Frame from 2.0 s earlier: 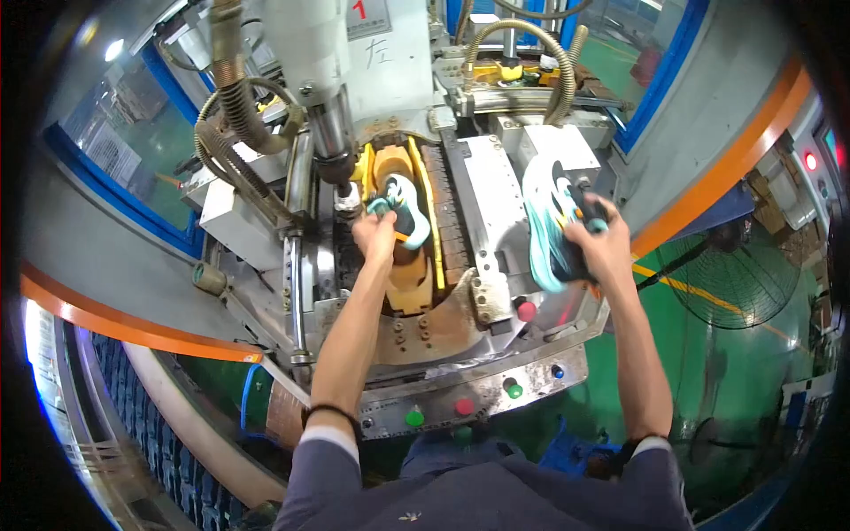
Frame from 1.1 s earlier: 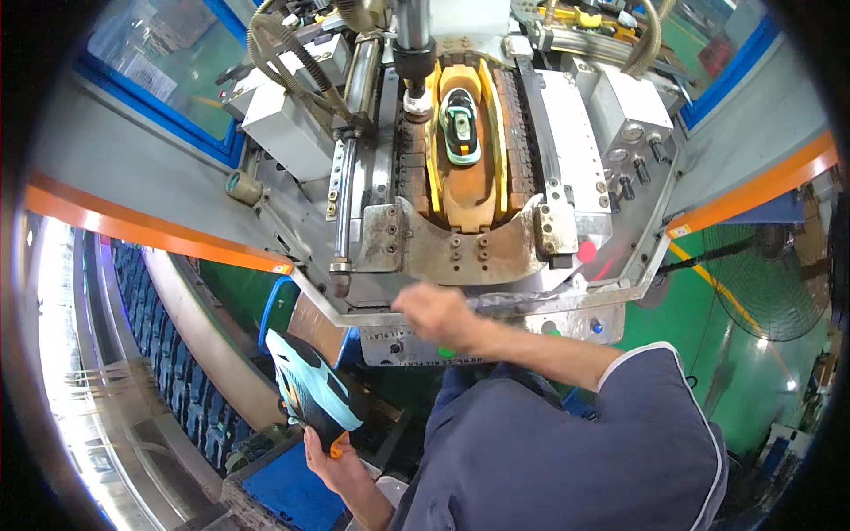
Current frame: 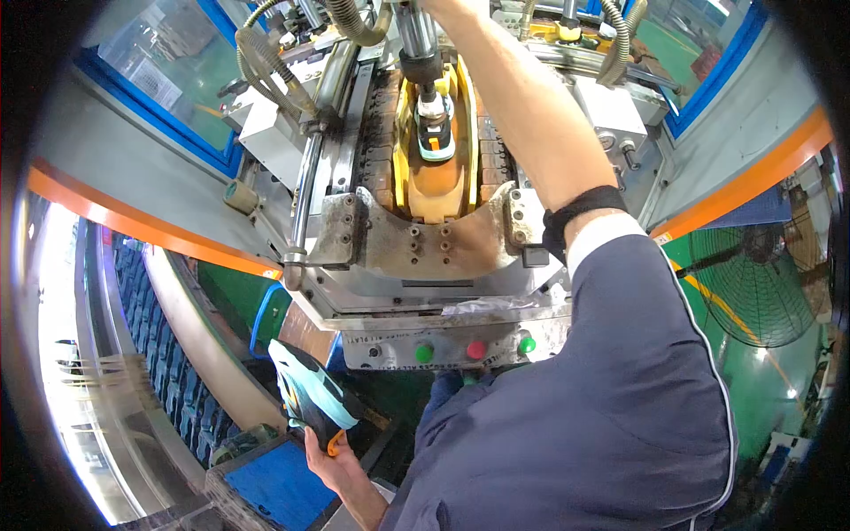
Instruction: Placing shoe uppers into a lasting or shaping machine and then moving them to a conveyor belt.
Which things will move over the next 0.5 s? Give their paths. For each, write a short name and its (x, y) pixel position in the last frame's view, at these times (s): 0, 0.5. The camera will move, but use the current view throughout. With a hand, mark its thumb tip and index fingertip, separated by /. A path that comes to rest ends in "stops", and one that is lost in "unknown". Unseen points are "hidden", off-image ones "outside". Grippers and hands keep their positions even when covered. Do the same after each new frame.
black and teal sneaker: (313, 394) (350, 457)
left hand: (303, 433)/(310, 419) (362, 496)/(360, 488)
right hand: outside (316, 99)/(327, 86)

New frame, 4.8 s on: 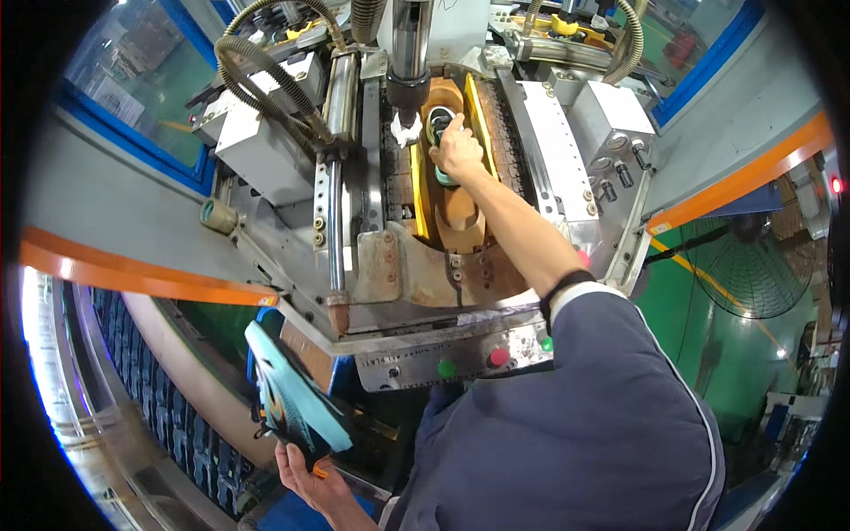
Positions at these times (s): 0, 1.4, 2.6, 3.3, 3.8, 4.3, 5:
black and teal sneaker: (295, 396) (347, 431) outside outside hidden hidden hidden
black and teal sneaker: (444, 143) (485, 140) hidden hidden hidden hidden hidden
black and teal sneaker: hidden hidden hidden hidden hidden (505, 517) (468, 142)
black and teal sneaker: hidden hidden hidden hidden hidden outside (641, 253)
left hand: (290, 448)/(287, 431) (340, 472)/(344, 458) outside outside outside outside/(305, 522) (457, 152)/(428, 147)
right hand: (437, 148)/(462, 117) outside unknown

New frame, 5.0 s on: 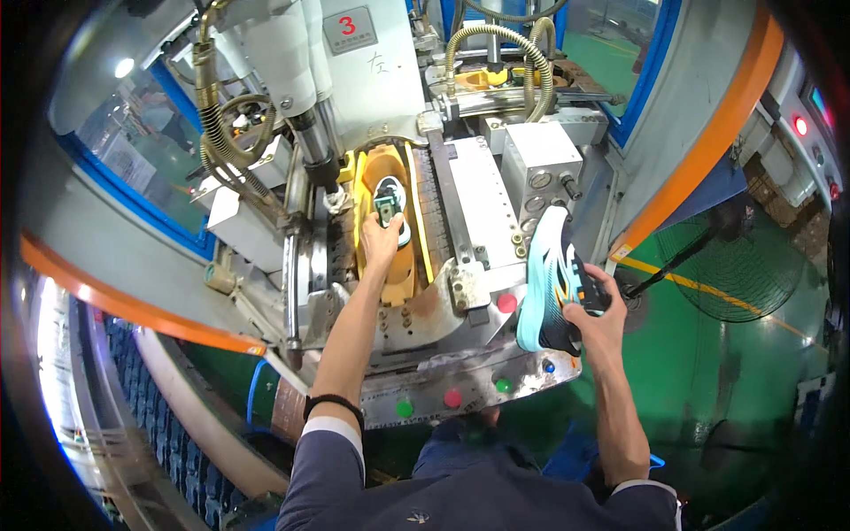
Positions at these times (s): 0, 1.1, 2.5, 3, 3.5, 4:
black and teal sneaker: (389, 208) (292, 488) outside outside stops
black and teal sneaker: (560, 283) (350, 248) hidden hidden hidden hidden
left hand: (396, 217)/(374, 215) (322, 514)/(324, 510) outside outside outside (282, 512)/(269, 487)
right hand: (566, 306)/(581, 268) (351, 315)/(344, 307) unknown

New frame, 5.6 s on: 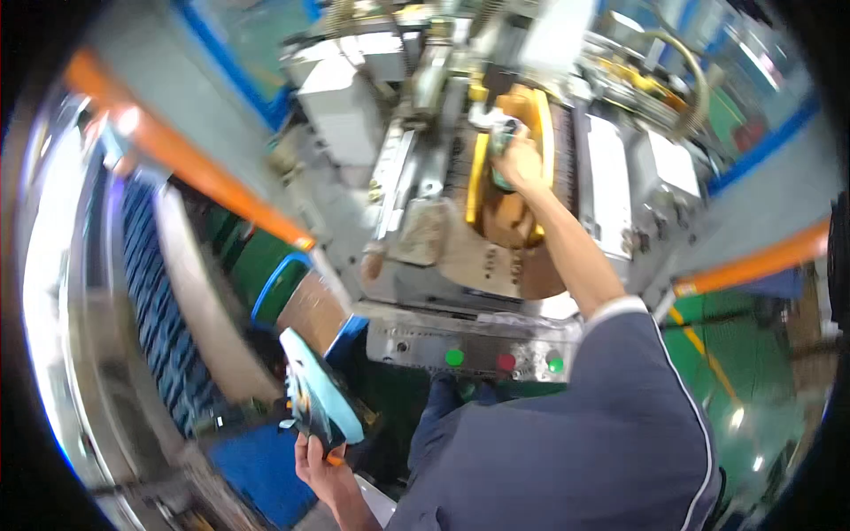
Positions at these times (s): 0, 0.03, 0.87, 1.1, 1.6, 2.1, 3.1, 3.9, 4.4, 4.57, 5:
black and teal sneaker: hidden hidden hidden hidden hidden hidden (639, 269) (545, 148) (454, 268) (347, 335) (379, 357)
black and teal sneaker: (506, 149) (517, 144) (497, 215) hidden hidden hidden hidden hidden hidden hidden hidden
black and teal sneaker: (319, 393) (325, 399) outside outside outside hidden hidden hidden hidden hidden hidden
black and teal sneaker: hidden hidden hidden hidden hidden hidden (353, 483) (704, 292) (535, 146) (528, 141) (550, 156)
left hand: (319, 433)/(317, 420) (324, 439)/(322, 428) (375, 529)/(375, 526) outside outside (337, 530)/(337, 526) (341, 427)/(330, 375) (524, 157)/(506, 152) (368, 338)/(372, 316) (313, 403)/(310, 383) (297, 403)/(309, 386)
right hand: (505, 150)/(527, 128) (505, 159)/(519, 134) (360, 327)/(356, 323) (162, 452)/(156, 448) unknown

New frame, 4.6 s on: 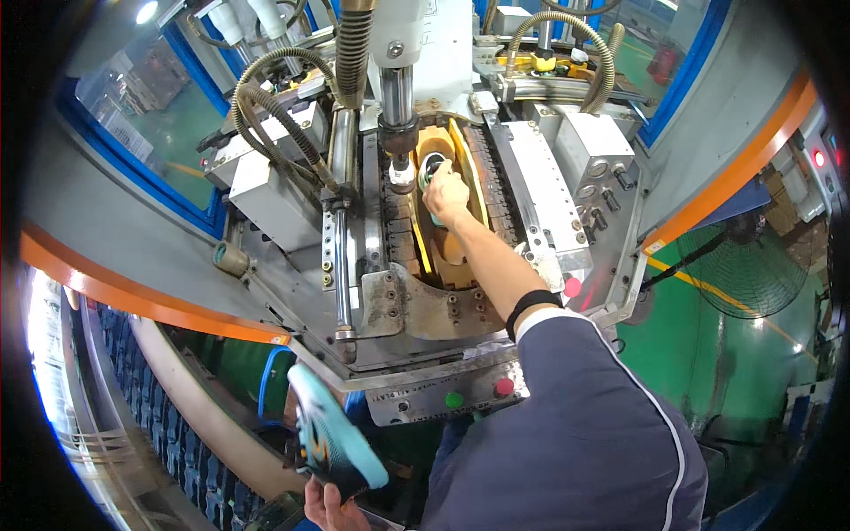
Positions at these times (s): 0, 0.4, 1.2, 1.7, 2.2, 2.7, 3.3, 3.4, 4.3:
black and teal sneaker: (332, 435) (353, 435) (408, 458) outside outside outside hidden hidden hidden
black and teal sneaker: (436, 186) (456, 199) (456, 199) (456, 199) hidden hidden hidden hidden hidden
left hand: (339, 492)/(330, 476) (326, 496)/(331, 478) (387, 497)/(387, 482) outside outside outside outside outside (467, 282)/(449, 269)
right hand: (431, 185)/(451, 167) (401, 404)/(398, 396) (428, 409)/(415, 398) (323, 459)/(311, 455) unknown

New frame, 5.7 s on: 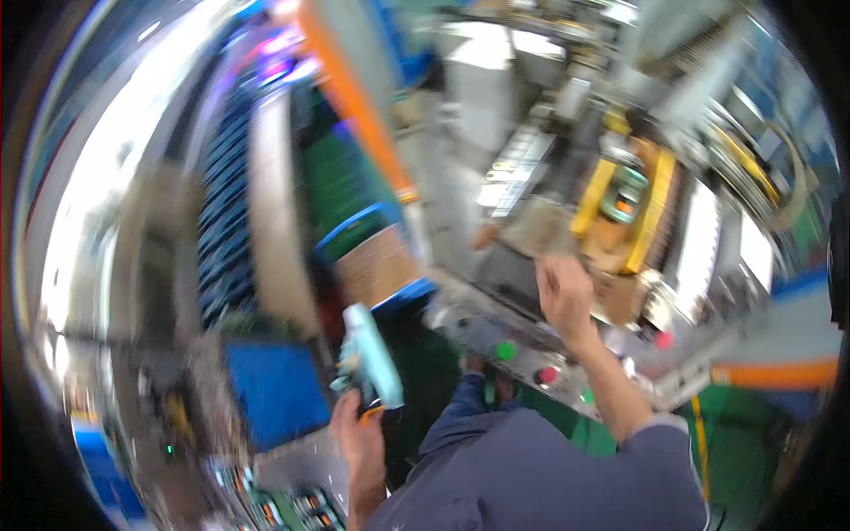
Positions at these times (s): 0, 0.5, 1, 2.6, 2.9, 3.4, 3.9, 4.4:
black and teal sneaker: (368, 361) (351, 460) (282, 502) hidden hidden hidden hidden hidden
black and teal sneaker: hidden hidden hidden hidden hidden (638, 205) (638, 205) (622, 228)
black and teal sneaker: hidden (120, 451) (120, 451) (114, 434) (80, 420) (332, 328) (711, 347) (701, 227)
left hand: (368, 402)/(355, 390) (361, 472)/(363, 464) (296, 506)/(301, 503) (259, 475)/(261, 468) (186, 474)/(174, 439) (333, 374)/(337, 341) (627, 211)/(606, 200) (593, 223)/(590, 223)
right hand: (541, 271)/(543, 262) (499, 315)/(494, 307) (125, 379)/(111, 378) (114, 458)/(105, 439) unknown

